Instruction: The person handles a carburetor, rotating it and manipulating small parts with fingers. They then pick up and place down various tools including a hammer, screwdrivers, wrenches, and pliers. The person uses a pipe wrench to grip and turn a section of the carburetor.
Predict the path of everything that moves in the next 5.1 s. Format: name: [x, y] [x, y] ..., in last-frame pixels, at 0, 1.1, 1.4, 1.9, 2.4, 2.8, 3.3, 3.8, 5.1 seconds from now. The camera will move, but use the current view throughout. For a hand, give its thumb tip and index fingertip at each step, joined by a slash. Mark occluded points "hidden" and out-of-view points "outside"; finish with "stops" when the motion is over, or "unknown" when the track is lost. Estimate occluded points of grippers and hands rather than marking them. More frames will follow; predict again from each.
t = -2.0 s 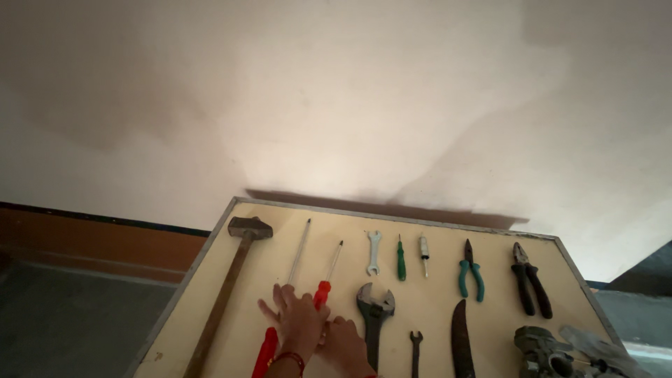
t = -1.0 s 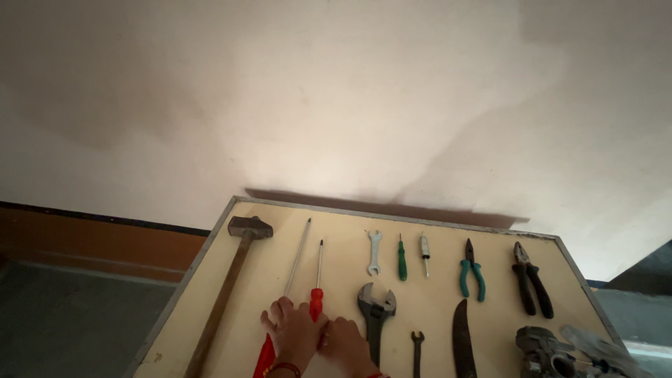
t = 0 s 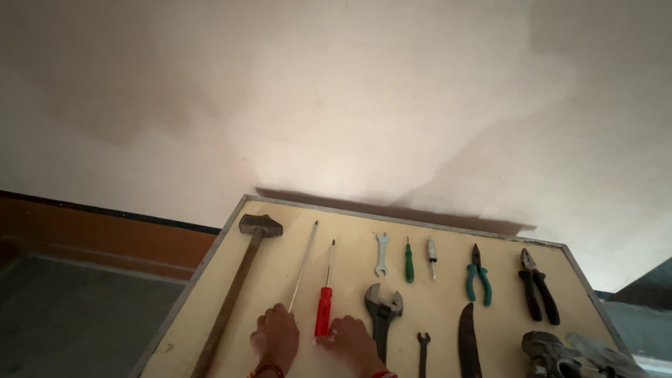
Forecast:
long red-handled screwdriver: [291, 307] [345, 290] [348, 275] [390, 234] [399, 244] [395, 254] [402, 257] [400, 266] [413, 256]
left hand: [293, 315]/[283, 319] [342, 296]/[343, 308] [345, 288]/[351, 292] [372, 303]/[363, 313] [373, 310]/[362, 327] [367, 308]/[353, 317] [373, 307]/[363, 312] [375, 317]/[367, 319] [369, 322]/[363, 328]
right hand: [315, 342]/[333, 342] [351, 292]/[345, 291] [348, 276]/[345, 276] [385, 249]/[379, 247] [399, 248]/[391, 237] [395, 252]/[387, 247] [402, 254]/[394, 250] [400, 257]/[401, 264] [409, 254]/[410, 247]

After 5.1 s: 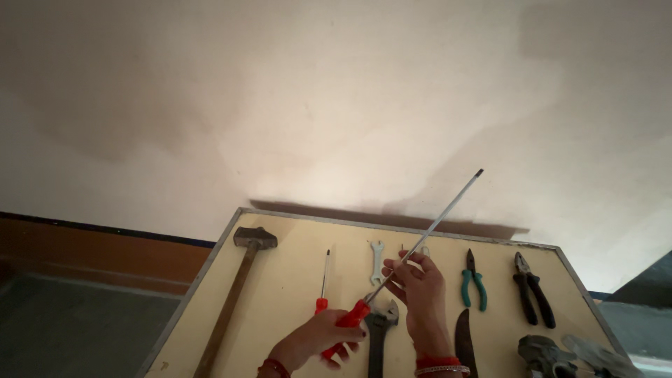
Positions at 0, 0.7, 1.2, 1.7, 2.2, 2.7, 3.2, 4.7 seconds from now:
long red-handled screwdriver: [402, 264] [391, 248] [377, 266] [375, 278] [373, 278] [372, 275] [367, 280] [373, 281]
left hand: [362, 331]/[357, 337] [364, 324]/[364, 323] [370, 323]/[362, 328] [368, 318]/[362, 324] [367, 315]/[364, 321] [368, 311]/[364, 322] [365, 307]/[372, 318] [361, 302]/[366, 318]
right hand: [398, 262]/[400, 254] [369, 276]/[371, 273] [373, 273]/[367, 266] [372, 272]/[369, 280] [368, 276]/[372, 279] [370, 276]/[366, 276] [374, 275]/[366, 274] [393, 260]/[387, 251]

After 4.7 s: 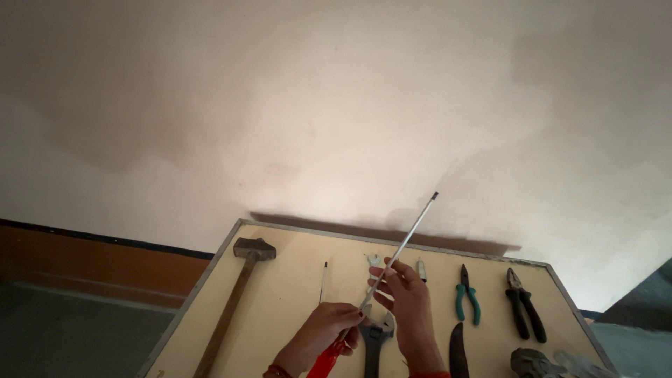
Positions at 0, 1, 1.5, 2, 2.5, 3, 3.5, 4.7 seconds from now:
long red-handled screwdriver: [372, 291] [373, 292] [376, 300] [366, 291] [351, 290] [334, 313] [296, 330] [274, 332]
left hand: [360, 311]/[364, 328] [359, 319]/[359, 331] [353, 318]/[357, 332] [351, 306]/[356, 315] [345, 307]/[341, 311] [332, 325]/[329, 326] [292, 344]/[297, 333] [281, 335]/[276, 337]
right hand: [392, 270]/[386, 262] [386, 275]/[378, 269] [394, 277]/[387, 269] [372, 280]/[365, 276] [358, 292]/[349, 284] [340, 318]/[334, 308] [304, 345]/[298, 335] [285, 343]/[284, 340]

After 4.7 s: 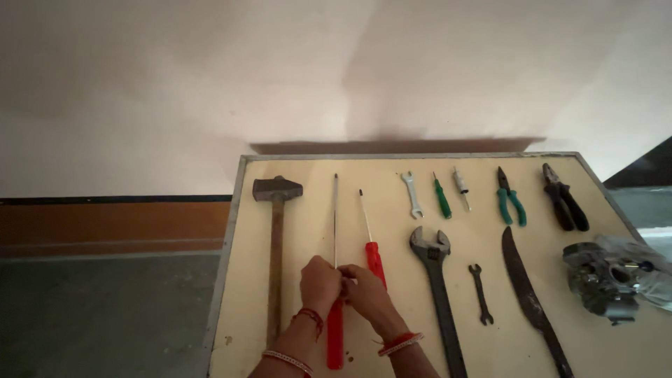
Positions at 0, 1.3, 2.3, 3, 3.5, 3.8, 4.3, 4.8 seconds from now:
large black adjustable wrench: [442, 305] [442, 305] [451, 316] [453, 312] [467, 315] [499, 314] [554, 308] [584, 339]
left hand: [335, 271]/[329, 273] [372, 278]/[369, 267] [388, 282]/[372, 261] [388, 280]/[365, 261] [386, 279]/[351, 271] [419, 252]/[392, 242] [492, 244]/[495, 252] [532, 256]/[532, 261]
right hand: [345, 279]/[340, 275] [376, 294]/[373, 275] [416, 288]/[443, 272] [426, 274]/[443, 268] [445, 266]/[442, 278] [461, 253]/[456, 268] [507, 250]/[496, 261] [557, 263]/[549, 273]

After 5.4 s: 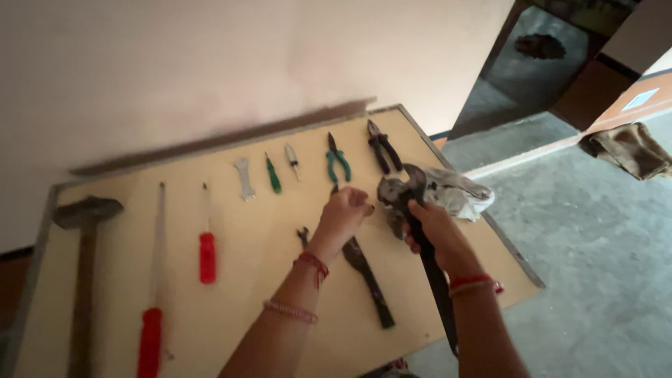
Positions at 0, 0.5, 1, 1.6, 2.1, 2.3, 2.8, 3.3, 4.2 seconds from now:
large black adjustable wrench: [430, 260] [448, 231] [434, 222] [426, 203] [427, 206] [426, 204] [419, 229] [422, 241] [410, 218]
grey metal carburetor: [400, 210] [395, 205] [367, 191] [368, 187] [367, 188] [363, 190] [375, 186] [375, 186] [386, 185]
left hand: [371, 207]/[363, 199] [419, 224]/[374, 200] [388, 209]/[349, 190] [388, 209]/[352, 190] [386, 210]/[353, 190] [380, 211]/[344, 194] [369, 186]/[361, 201] [364, 193]/[369, 209] [369, 183]/[380, 191]
right hand: [412, 200]/[409, 215] [418, 191]/[416, 201] [401, 193]/[409, 208] [395, 186]/[405, 200] [396, 187]/[406, 203] [395, 186]/[406, 202] [387, 188]/[392, 204] [391, 193]/[393, 211] [391, 215]/[383, 187]

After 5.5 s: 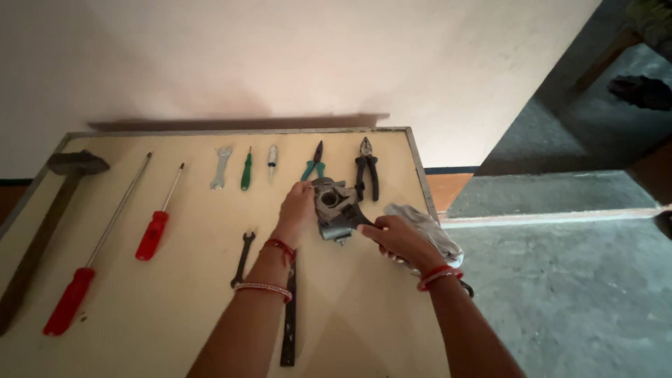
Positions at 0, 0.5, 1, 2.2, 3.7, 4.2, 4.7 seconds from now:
large black adjustable wrench: [397, 248] [390, 248] [386, 246] [371, 270] [381, 259] [381, 264] [395, 262]
left hand: [309, 186]/[310, 184] [303, 207]/[314, 181] [314, 212]/[312, 181] [344, 234]/[339, 227] [336, 229]/[323, 215] [336, 232]/[324, 217] [336, 235]/[322, 212]
right hand: [360, 226]/[376, 244] [352, 228]/[370, 248] [354, 224]/[366, 244] [340, 232]/[356, 256] [343, 226]/[358, 246] [345, 225]/[365, 245] [359, 229]/[385, 247]

